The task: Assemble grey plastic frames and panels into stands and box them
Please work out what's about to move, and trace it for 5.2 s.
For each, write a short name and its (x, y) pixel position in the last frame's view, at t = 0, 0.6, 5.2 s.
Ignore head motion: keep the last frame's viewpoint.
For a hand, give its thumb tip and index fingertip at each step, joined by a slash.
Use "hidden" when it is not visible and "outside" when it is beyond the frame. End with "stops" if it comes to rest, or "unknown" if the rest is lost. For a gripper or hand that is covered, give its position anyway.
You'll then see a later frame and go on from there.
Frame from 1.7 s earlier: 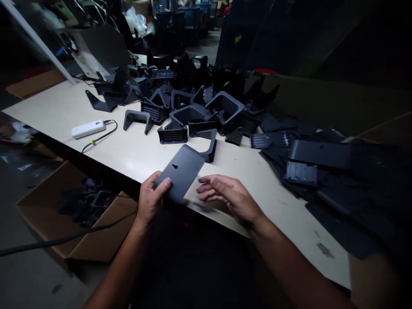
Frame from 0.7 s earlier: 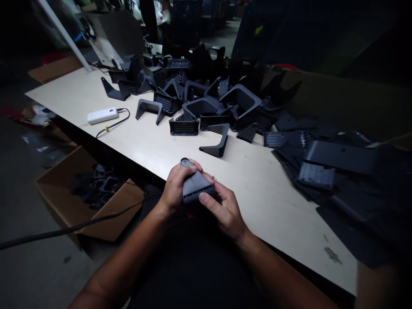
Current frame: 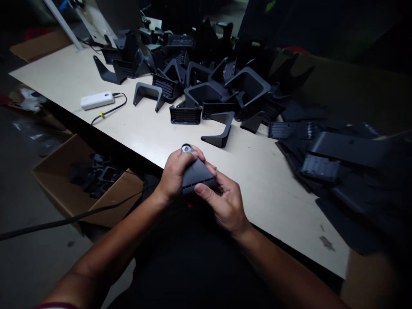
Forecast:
grey plastic stand with panel: (196, 176) (187, 175) (177, 173)
left hand: (199, 154)/(203, 160) (189, 152)/(193, 156) (188, 196)/(191, 173)
right hand: (196, 184)/(194, 167) (201, 185)/(192, 181) unknown

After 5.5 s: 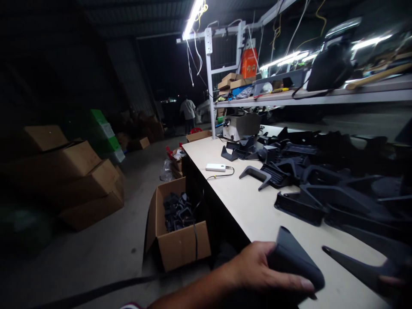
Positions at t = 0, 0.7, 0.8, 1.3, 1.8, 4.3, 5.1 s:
grey plastic stand with panel: (295, 263) (276, 240) (271, 240) (282, 257) (283, 251) (252, 227) outside
thin metal pin tool: hidden hidden (318, 271) (311, 282) (308, 270) hidden hidden
left hand: (317, 297)/(311, 274) (295, 282)/(291, 259) (290, 276)/(287, 257) (285, 283)/(286, 276) (290, 276)/(284, 271) (258, 236)/(260, 241) (315, 257)/(327, 278)

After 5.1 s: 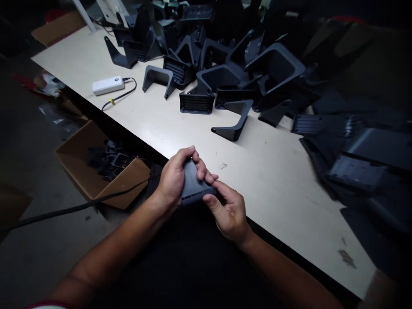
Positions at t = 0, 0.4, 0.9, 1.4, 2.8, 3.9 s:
grey plastic stand with panel: (194, 185) (199, 189) (192, 190) (188, 191) (199, 180) (185, 172)
left hand: (194, 144)/(201, 157) (198, 143)/(198, 158) (189, 143)/(188, 159) (188, 146)/(185, 162) (172, 142)/(174, 145) (169, 148)/(185, 157)
right hand: (203, 194)/(200, 186) (195, 208)/(202, 185) (193, 204)/(195, 185) (195, 198)/(194, 192) (209, 162)/(207, 183) (192, 183)/(187, 184)

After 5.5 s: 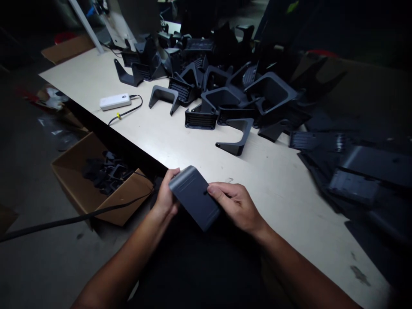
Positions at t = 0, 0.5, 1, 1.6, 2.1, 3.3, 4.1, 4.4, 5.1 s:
grey plastic stand with panel: (195, 197) (168, 158) hidden hidden hidden hidden hidden hidden hidden
grey U-shaped plastic frame: (164, 95) (164, 95) (164, 95) (164, 95) (164, 95) (164, 95) (166, 97) (171, 104) (220, 156)
left hand: (180, 168)/(183, 177) (130, 162)/(133, 178) (170, 173)/(180, 175) (182, 190)/(188, 195) (184, 196)/(189, 199) (215, 158)/(212, 166) (180, 104)/(177, 105) (179, 116)/(179, 117) (204, 177)/(212, 173)
right hand: (208, 187)/(205, 200) (209, 167)/(207, 171) (216, 168)/(217, 170) (216, 170)/(218, 172) unknown

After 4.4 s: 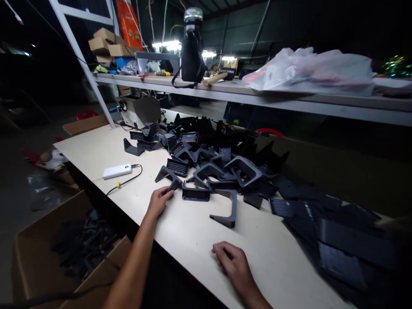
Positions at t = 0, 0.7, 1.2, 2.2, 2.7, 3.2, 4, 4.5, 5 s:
grey U-shaped plastic frame: (169, 176) (215, 241) (211, 260) (217, 268) (212, 259) (204, 248) (195, 236) (197, 234) (204, 234)
grey plastic cover panel: (356, 243) (356, 243) (356, 243) (351, 237) (279, 245) (268, 246) (209, 243) (208, 243) (219, 246)
left hand: (176, 190)/(175, 188) (202, 272)/(210, 264) (208, 265)/(217, 253) (219, 246)/(229, 254) (200, 224)/(229, 246) (187, 220)/(212, 223) (194, 221)/(208, 220) (195, 223)/(208, 217) (212, 244)/(218, 224)
right hand: (214, 244)/(213, 255) (219, 239)/(212, 243) (217, 271)/(211, 272) (363, 251)/(350, 223) (278, 253)/(285, 228) (268, 261)/(265, 237) (206, 272)/(208, 234) (211, 258)/(213, 226) (218, 243)/(209, 235)

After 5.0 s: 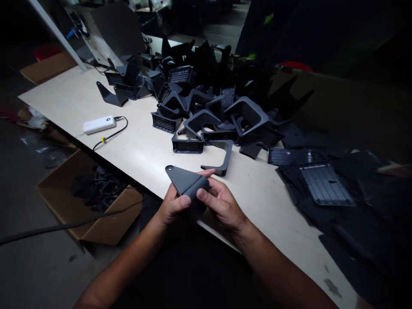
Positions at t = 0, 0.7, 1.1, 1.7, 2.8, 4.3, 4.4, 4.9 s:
grey U-shaped plastic frame: (184, 182) (176, 192) (190, 200) (194, 200) (182, 192) (175, 195) (176, 195) (180, 193)
grey plastic cover panel: hidden hidden (184, 203) hidden hidden (146, 226) (155, 226) hidden
left hand: (186, 192)/(200, 173) (168, 156)/(171, 163) (172, 159)/(177, 161) (184, 182)/(171, 192) (183, 173)/(186, 176) (173, 173)/(177, 177) stops
right hand: (196, 190)/(189, 183) (185, 204)/(187, 199) (207, 190)/(203, 199) (197, 174)/(207, 194) (185, 205)/(184, 202) (190, 208)/(183, 202) (192, 206)/(184, 202) (178, 211)/(179, 185)

